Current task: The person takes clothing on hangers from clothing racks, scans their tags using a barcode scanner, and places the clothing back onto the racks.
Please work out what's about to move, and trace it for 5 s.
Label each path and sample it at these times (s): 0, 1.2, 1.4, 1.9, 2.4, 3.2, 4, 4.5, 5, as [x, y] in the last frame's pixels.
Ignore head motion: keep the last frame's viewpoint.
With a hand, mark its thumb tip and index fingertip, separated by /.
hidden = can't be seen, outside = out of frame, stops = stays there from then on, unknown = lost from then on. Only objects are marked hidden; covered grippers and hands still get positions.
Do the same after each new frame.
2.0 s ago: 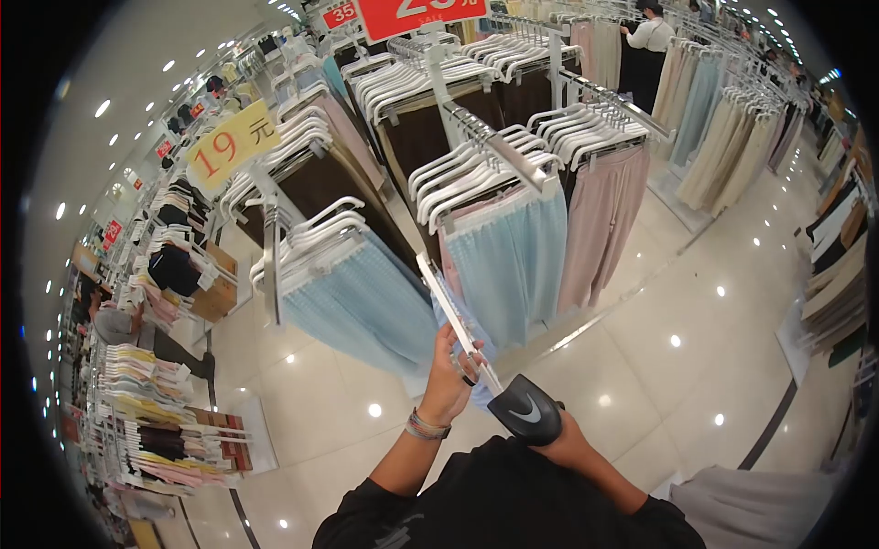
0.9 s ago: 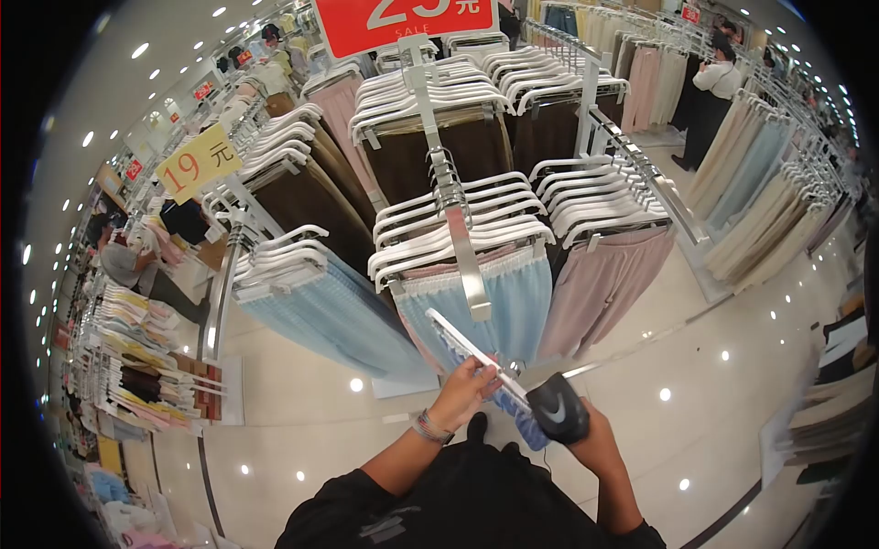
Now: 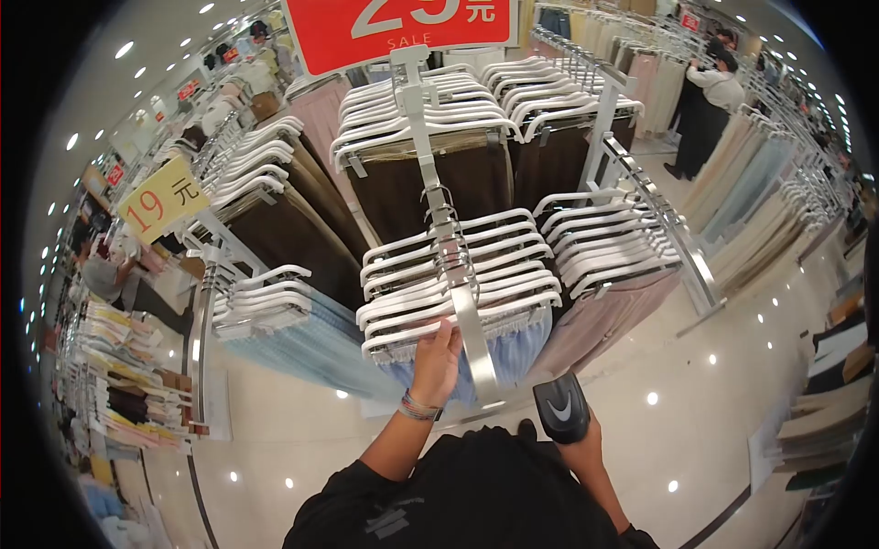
black barcode scanner: [562, 408] [565, 387] [540, 400] [390, 493] [335, 488] [300, 405] [291, 448] [300, 486] [364, 533]
pale aqua pants on hanger: [302, 346] [302, 346] [302, 346] [302, 346] [302, 346] [302, 346] [291, 373] [286, 392] [349, 451]
left hand: [445, 323]/[450, 314] [450, 299]/[425, 274] [441, 311]/[433, 282] [352, 488]/[351, 481] [315, 518]/[319, 514] [226, 345]/[235, 331] [219, 357]/[225, 334] [241, 398]/[243, 382] [276, 440]/[286, 432]
right hand: [548, 427]/[564, 403] [567, 407]/[564, 380] [540, 422]/[539, 395] [399, 512]/[395, 488] [347, 504]/[342, 486] [306, 421]/[310, 402] [286, 462]/[297, 450] [293, 499]/[307, 483] [353, 545]/[365, 524]

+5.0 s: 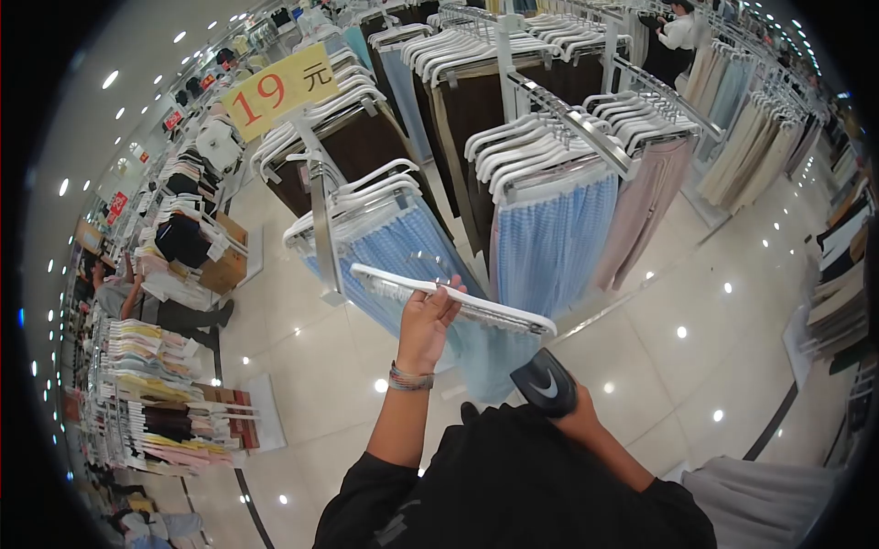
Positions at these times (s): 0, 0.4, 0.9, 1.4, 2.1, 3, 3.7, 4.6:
black barcode scanner: [545, 383] [568, 382] [559, 393] [538, 406] [584, 390] [634, 340] [674, 282] [655, 212]
pale aqua pants on hanger: [474, 343] [491, 343] [494, 362] [484, 380] [498, 392] [537, 365] [570, 326] [563, 236]
left hand: [439, 288]/[444, 283] [480, 315]/[490, 306] [474, 346]/[483, 325] [469, 369]/[475, 344] [501, 383]/[512, 361] [457, 359]/[461, 362] [543, 284]/[536, 277] [530, 186]/[525, 187]
right hand: [536, 407]/[543, 372] [566, 409]/[570, 375] [574, 412]/[579, 386] [563, 417]/[562, 400] [584, 420]/[588, 391] [605, 365]/[609, 326] [652, 295]/[659, 265] [650, 229]/[638, 214]

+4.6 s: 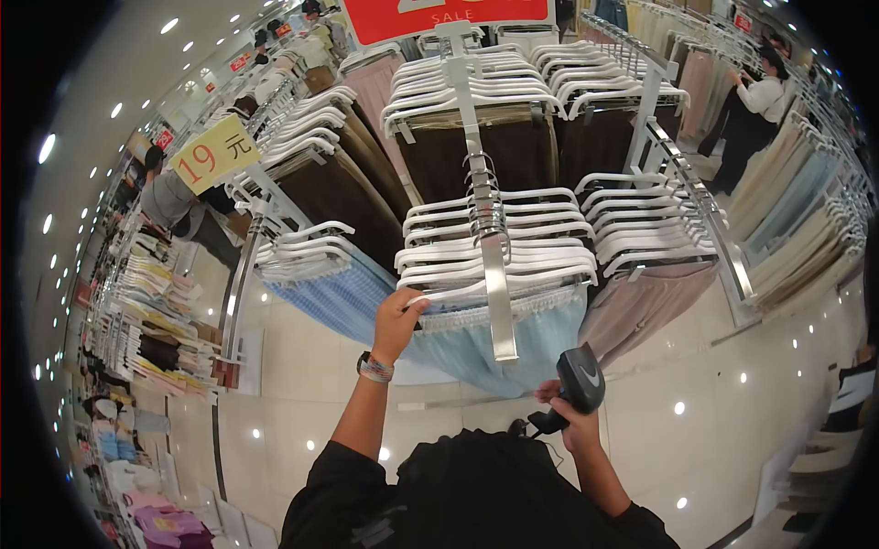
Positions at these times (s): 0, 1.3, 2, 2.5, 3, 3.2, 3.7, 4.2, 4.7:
black barcode scanner: [580, 380] [452, 376] [376, 379] [391, 384] [440, 392] [458, 383] [467, 383] [420, 419] [375, 488]
blue checked pants on hanger: [330, 298] [330, 298] [330, 298] [327, 298] [336, 302] [342, 314] [346, 347] [310, 395] [296, 448]
left hand: [427, 302]/[425, 300] [365, 324]/[374, 312] [277, 278]/[280, 264] [275, 269]/[288, 257] [281, 267]/[286, 261] [285, 280]/[289, 274] [300, 358]/[294, 335] [236, 411]/[250, 383] [223, 462]/[234, 446]
right hand: [553, 403]/[558, 373] [431, 395]/[437, 382] [358, 395]/[365, 386] [371, 400]/[376, 392] [416, 406]/[423, 399] [434, 401]/[441, 392] [446, 406]/[452, 395] [403, 442]/[410, 429] [359, 496]/[365, 487]

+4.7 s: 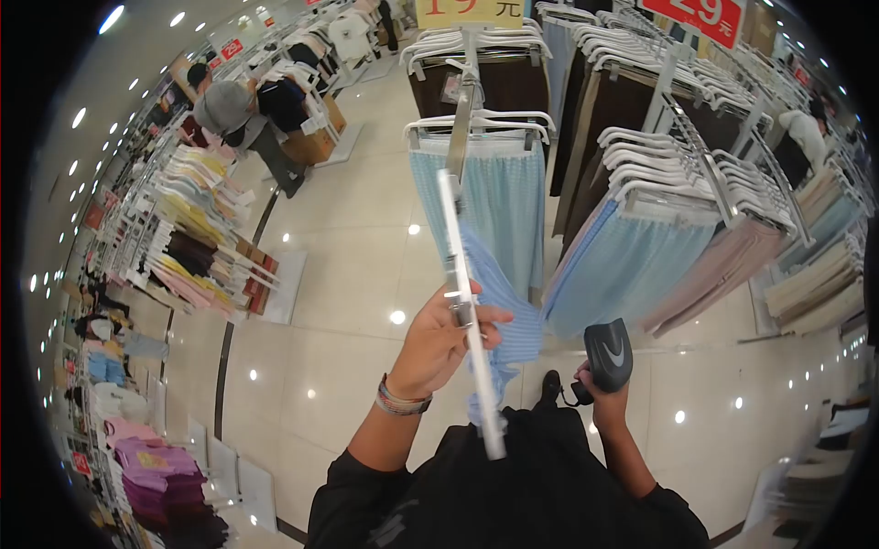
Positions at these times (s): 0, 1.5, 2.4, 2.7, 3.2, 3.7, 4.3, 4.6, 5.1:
black barcode scanner: [608, 355] [717, 389] [594, 467] [551, 466] [568, 441] [683, 369] [755, 310] [773, 274] [741, 220]
blue checked pants on hanger: [494, 323] [570, 386] [531, 342] [513, 330] [506, 331] [567, 362] [638, 341] [665, 311] [638, 279]
left hand: [464, 307]/[481, 283] [605, 448]/[605, 433] [471, 452]/[471, 453] [430, 441]/[433, 443] [442, 425]/[444, 426] [600, 398]/[602, 386] [684, 300]/[680, 292] [700, 243]/[693, 236] [671, 198]/[666, 191]
right hand: [581, 373]/[589, 361] [692, 431]/[703, 386] [592, 500]/[595, 471] [547, 501]/[550, 486] [550, 475]/[557, 458] [664, 397]/[667, 363] [742, 322]/[742, 297] [759, 279]/[762, 259] [725, 229]/[729, 213]

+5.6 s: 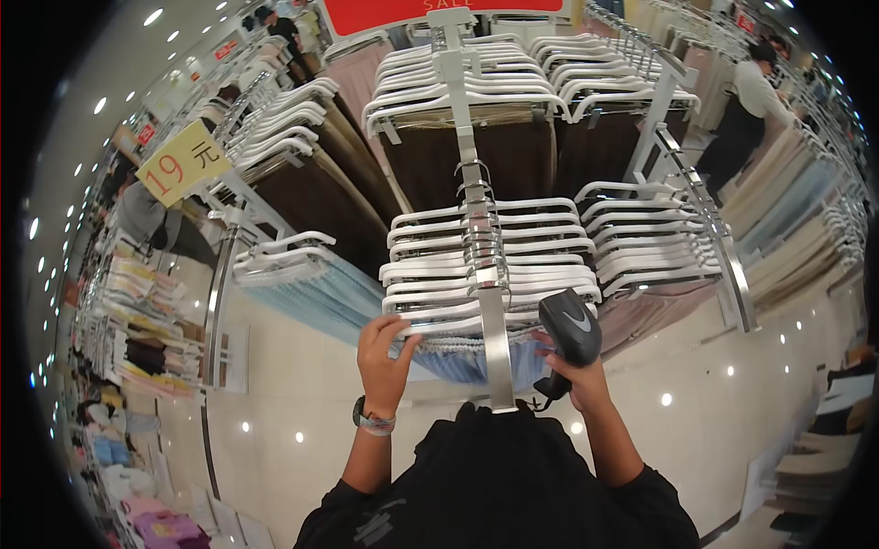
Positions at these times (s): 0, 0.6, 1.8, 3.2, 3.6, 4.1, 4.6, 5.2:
black barcode scanner: [569, 328] [581, 350] [322, 430] [366, 411] [325, 413] [306, 439] [309, 452] [408, 498]
pale aqua pants on hanger: [313, 292] [313, 292] [313, 292] [313, 292] [318, 301] [326, 323] [321, 374] [331, 405]
left hand: [417, 338]/[406, 326] [399, 338]/[396, 323] [288, 410]/[289, 397] [258, 273]/[265, 262] [242, 286]/[254, 269] [248, 332]/[257, 314] [260, 380]/[264, 345] [244, 457]/[275, 414]
right hand: [547, 361]/[553, 320] [563, 383]/[561, 353] [327, 453]/[324, 422] [357, 432]/[370, 405] [314, 432]/[327, 411] [292, 452]/[308, 442] [292, 463]/[314, 447] [390, 511]/[405, 495]

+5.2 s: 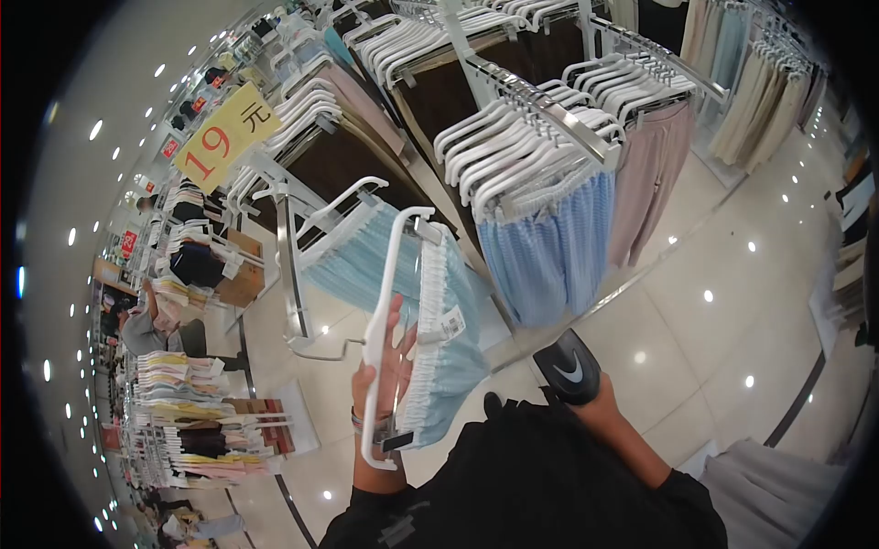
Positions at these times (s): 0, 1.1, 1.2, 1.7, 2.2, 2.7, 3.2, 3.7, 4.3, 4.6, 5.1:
black barcode scanner: [567, 368] [599, 345] [595, 332] [634, 285] [667, 271] [699, 246] [701, 237] [712, 201] [684, 189] [682, 180] [653, 214]
pale aqua pants on hanger: [437, 336] [536, 326] [535, 314] [554, 303] [567, 290] [586, 290] [606, 276] [600, 204] [575, 211] [586, 202] [588, 210]
left hand: [379, 372]/[400, 310] [467, 345]/[513, 302] [471, 327]/[515, 289] [547, 275]/[567, 273] [580, 264]/[584, 274] [600, 285]/[601, 291] [612, 238]/[608, 239] [597, 160]/[595, 157] [560, 166]/[567, 160] [563, 184]/[562, 178] [564, 266]/[573, 262]
right hand: [556, 395]/[561, 369] [624, 359]/[625, 334] [618, 349]/[618, 321] [614, 318]/[626, 292] [653, 298]/[659, 288] [699, 271]/[700, 263] [704, 261]/[703, 254] [702, 221]/[704, 220] [674, 211]/[676, 208] [677, 202]/[678, 198] [665, 240]/[655, 225]

